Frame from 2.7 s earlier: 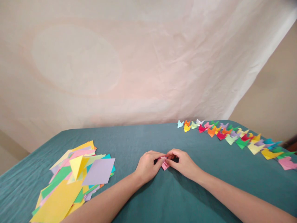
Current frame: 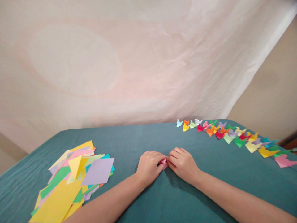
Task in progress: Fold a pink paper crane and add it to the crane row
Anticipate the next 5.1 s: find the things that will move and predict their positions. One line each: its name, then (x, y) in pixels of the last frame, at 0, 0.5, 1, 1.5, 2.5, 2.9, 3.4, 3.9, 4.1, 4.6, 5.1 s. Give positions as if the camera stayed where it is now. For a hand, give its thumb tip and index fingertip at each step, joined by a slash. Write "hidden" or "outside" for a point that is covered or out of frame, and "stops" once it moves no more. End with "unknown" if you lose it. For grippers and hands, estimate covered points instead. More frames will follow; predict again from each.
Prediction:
left hand: (166, 163)/(168, 161) (168, 164)/(169, 163) (167, 166)/(169, 163) (168, 171)/(169, 162) (162, 172)/(169, 165) (163, 173)/(169, 164) (162, 175)/(166, 169) (159, 178)/(164, 174) (159, 178)/(163, 174) (152, 178)/(167, 174) (158, 163)/(162, 161)
right hand: (168, 159)/(167, 161) (168, 160)/(168, 163) (169, 161)/(167, 162) (174, 160)/(167, 160) (170, 162)/(166, 162) (172, 160)/(167, 163) (172, 161)/(168, 163) (171, 163)/(167, 164) (169, 168)/(166, 168) (171, 167)/(165, 170) (168, 165)/(163, 163)

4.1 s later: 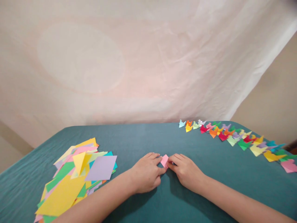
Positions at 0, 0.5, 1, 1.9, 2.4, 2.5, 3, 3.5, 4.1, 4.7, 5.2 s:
left hand: (161, 177)/(165, 173) (154, 177)/(170, 173) (160, 162)/(165, 161) (158, 160)/(164, 158) (158, 160)/(164, 157) (158, 160)/(164, 158) (159, 160)/(164, 157) (161, 159)/(164, 157) (161, 157)/(165, 155) (164, 158)/(166, 157) (165, 159)/(166, 158)
right hand: (171, 167)/(168, 168) (174, 167)/(167, 170) (171, 164)/(165, 162) (166, 157)/(162, 159) (166, 157)/(162, 157) (166, 157)/(162, 157) (166, 157)/(162, 156) (166, 157)/(162, 157) (167, 157)/(163, 158) stops

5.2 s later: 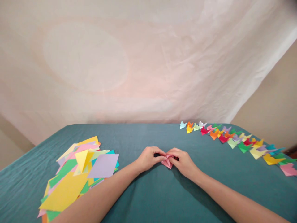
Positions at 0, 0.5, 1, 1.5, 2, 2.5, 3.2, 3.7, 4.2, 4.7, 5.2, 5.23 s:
left hand: (166, 159)/(168, 158) (166, 157)/(167, 157) (167, 157)/(167, 157) (165, 157)/(166, 156) (165, 157)/(167, 157) (162, 157)/(165, 158) (166, 158)/(163, 159) (167, 159)/(165, 160) (165, 158)/(162, 159) stops

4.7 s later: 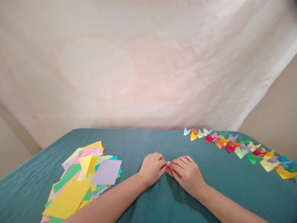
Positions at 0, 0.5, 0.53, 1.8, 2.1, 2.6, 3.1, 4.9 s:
right hand: (172, 167)/(169, 166) (173, 167)/(170, 166) (173, 167)/(170, 166) (175, 169)/(168, 167) (173, 170)/(168, 169) (175, 170)/(168, 169) (181, 176)/(168, 171) (183, 167)/(173, 166)

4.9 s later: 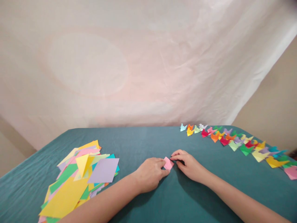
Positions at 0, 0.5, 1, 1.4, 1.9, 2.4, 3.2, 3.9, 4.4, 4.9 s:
right hand: (179, 162)/(170, 161) (169, 166)/(172, 163) (170, 164)/(170, 163) (173, 161)/(169, 161) (173, 161)/(171, 163) (171, 164)/(171, 167) (176, 165)/(171, 163) (176, 165)/(171, 164) (176, 166)/(169, 165) (174, 167)/(167, 164)

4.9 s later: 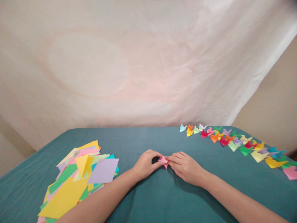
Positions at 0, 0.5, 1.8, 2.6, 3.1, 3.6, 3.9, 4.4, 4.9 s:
left hand: (164, 163)/(165, 159) (162, 165)/(162, 161) (163, 161)/(165, 158) stops
right hand: (173, 167)/(167, 165) (174, 166)/(166, 163) (171, 158)/(167, 158) (168, 158)/(164, 159) stops

